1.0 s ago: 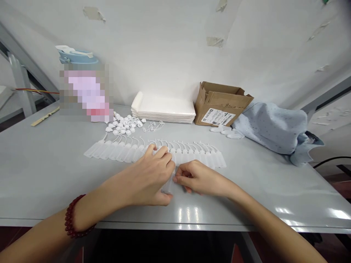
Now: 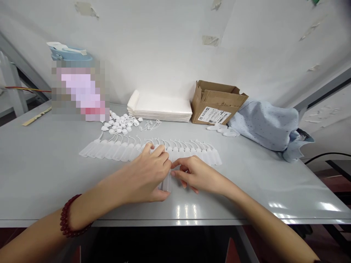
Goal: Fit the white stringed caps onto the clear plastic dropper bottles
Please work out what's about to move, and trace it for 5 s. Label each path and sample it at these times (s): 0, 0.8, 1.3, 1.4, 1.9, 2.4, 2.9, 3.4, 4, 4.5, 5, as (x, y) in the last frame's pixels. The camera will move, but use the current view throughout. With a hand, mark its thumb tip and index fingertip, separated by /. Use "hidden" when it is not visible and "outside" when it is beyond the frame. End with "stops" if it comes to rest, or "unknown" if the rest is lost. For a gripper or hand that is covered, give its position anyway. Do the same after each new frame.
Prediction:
clear plastic dropper bottle: hidden hidden hidden hidden hidden (224, 129) (222, 131) (215, 129) (179, 143) stops
white stringed cap: hidden hidden hidden hidden hidden (137, 121) (136, 122) (144, 120) (166, 134) (170, 138) (173, 139)
left hand: (167, 186)/(159, 176) (166, 190)/(160, 171) (154, 138)/(151, 137) (145, 129)/(146, 128) (141, 135)/(151, 132) (141, 122)/(147, 120) (141, 122)/(144, 121) (146, 118)/(145, 119) (164, 134)/(164, 134) (168, 143)/(171, 141) (168, 142)/(174, 140)
right hand: (173, 172)/(170, 175) (171, 178)/(170, 176) (189, 147)/(193, 155) (202, 133)/(203, 139) (219, 132)/(214, 128) (224, 131)/(220, 126) (226, 135)/(219, 128) (219, 133)/(213, 128) (183, 148)/(181, 143) (184, 147)/(183, 143) (184, 149)/(180, 146)

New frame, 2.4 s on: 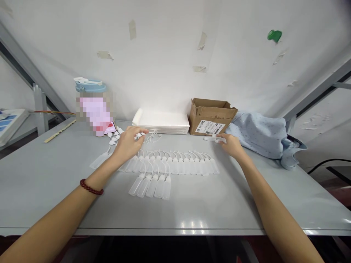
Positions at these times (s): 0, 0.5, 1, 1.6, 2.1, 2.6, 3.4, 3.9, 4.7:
clear plastic dropper bottle: (220, 140) (219, 142) (212, 140) (176, 154) (177, 155) (177, 156) (176, 162) (177, 160) (178, 165)
white stringed cap: (140, 135) (140, 137) (147, 135) (165, 147) (168, 150) (171, 151) (175, 153) (176, 149) (179, 155)
left hand: (144, 136)/(149, 134) (144, 137)/(146, 135) (148, 133)/(148, 133) (164, 146)/(163, 146) (167, 154)/(169, 152) (167, 153)/(171, 151) (169, 156)/(176, 156) (174, 161)/(177, 149) (177, 172)/(181, 155)
right hand: (221, 142)/(216, 137) (223, 145)/(216, 139) (215, 143)/(210, 139) (180, 158)/(179, 153) (181, 157)/(180, 153) (181, 159)/(177, 157) (177, 165)/(175, 152) (179, 163)/(176, 152) (177, 166)/(178, 163)

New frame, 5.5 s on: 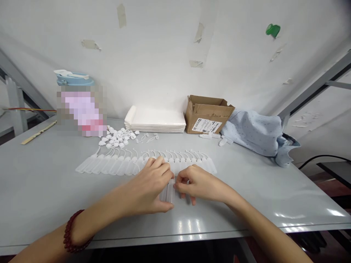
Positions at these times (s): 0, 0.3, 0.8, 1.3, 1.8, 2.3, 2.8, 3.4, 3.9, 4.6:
left hand: (171, 201)/(172, 186) (170, 201)/(168, 187) (170, 203)/(167, 186) (170, 206)/(165, 186) (169, 205)/(163, 189) (156, 211)/(155, 190) (159, 210)/(153, 193) (152, 149)/(146, 154) (133, 147)/(144, 144) (133, 143)/(138, 145)
right hand: (180, 187)/(184, 197) (178, 189)/(183, 197) (176, 188)/(183, 198) (175, 188)/(182, 196) (173, 187)/(179, 195) (171, 196)/(177, 196) (168, 204)/(174, 195) (181, 168)/(188, 173) (222, 142)/(215, 136) (221, 145)/(212, 139)

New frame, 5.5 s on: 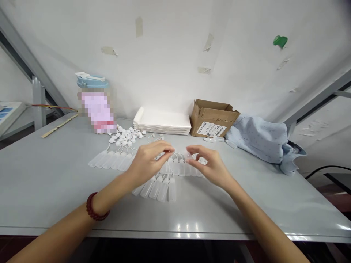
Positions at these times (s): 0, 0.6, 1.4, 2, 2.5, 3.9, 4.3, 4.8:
clear plastic dropper bottle: (188, 156) (181, 167) (188, 162) (186, 168) (188, 171) (180, 188) stops
white stringed cap: (174, 150) (184, 159) (188, 155) (187, 157) (185, 158) (179, 178) stops
left hand: (172, 152)/(175, 153) (177, 162)/(188, 162) (179, 166)/(189, 160) (185, 174)/(191, 158) (190, 186)/(189, 159) (181, 194)/(177, 180) (181, 198)/(177, 182) (153, 144)/(153, 150)
right hand: (189, 159)/(186, 150) (180, 170)/(180, 155) (185, 163)/(189, 156) (187, 160)/(188, 156) (186, 164)/(184, 164) (183, 189)/(189, 196) (183, 190)/(191, 196) (199, 156)/(198, 162)

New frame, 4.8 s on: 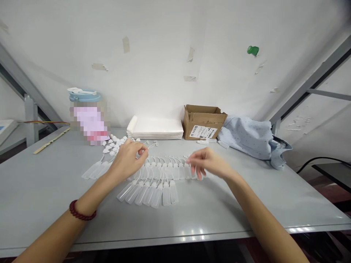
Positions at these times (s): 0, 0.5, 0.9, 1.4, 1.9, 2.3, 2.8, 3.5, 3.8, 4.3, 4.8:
clear plastic dropper bottle: hidden (202, 142) (201, 143) (199, 143) (197, 142) (193, 141) (174, 156) (172, 159) (172, 158) (172, 161) (172, 164)
white stringed cap: hidden hidden hidden hidden hidden (151, 137) (163, 155) (160, 158) (163, 155) (165, 155) (170, 156)
left hand: (146, 151)/(146, 156) (143, 147)/(149, 144) (148, 148)/(151, 147) (151, 147)/(150, 148) (151, 146)/(150, 146) (146, 142)/(151, 139) (160, 153)/(161, 152) (162, 154)/(163, 154) (163, 154)/(164, 153) (163, 154)/(165, 153) (168, 158)/(170, 163)
right hand: (190, 159)/(190, 165) (211, 145)/(204, 141) (206, 147)/(203, 144) (204, 146)/(202, 144) (201, 146)/(199, 144) (197, 146)/(196, 144) (182, 159)/(178, 155) (179, 162)/(174, 157) (178, 163)/(174, 157) (175, 165)/(173, 162) (171, 172)/(169, 153)

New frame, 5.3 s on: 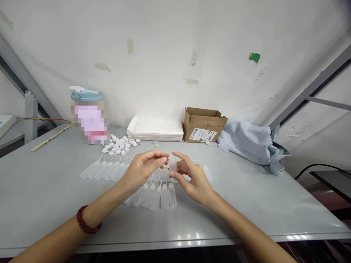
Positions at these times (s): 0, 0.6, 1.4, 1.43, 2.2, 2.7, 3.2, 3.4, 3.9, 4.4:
clear plastic dropper bottle: (173, 165) (187, 154) (186, 154) (185, 154) (178, 165) (182, 160) (181, 168) (180, 176) (181, 195) (179, 199)
white stringed cap: (167, 159) (164, 155) (164, 150) (164, 149) (177, 158) (181, 153) (181, 158) (180, 166) (181, 185) (180, 190)
left hand: (166, 159)/(169, 158) (164, 157)/(167, 158) (168, 154)/(168, 157) (169, 152)/(169, 156) (171, 162)/(178, 158) (173, 162)/(180, 158) (182, 176)/(184, 159) (182, 183)/(183, 169) (184, 205)/(180, 190) (183, 211)/(175, 195)
right hand: (173, 175)/(172, 155) (188, 159)/(185, 151) (187, 161)/(184, 152) (186, 161)/(184, 152) (179, 171)/(174, 154) (181, 166)/(179, 156) (179, 167)/(179, 162) (180, 175)/(177, 172) (186, 201)/(180, 194) (183, 204)/(181, 202)

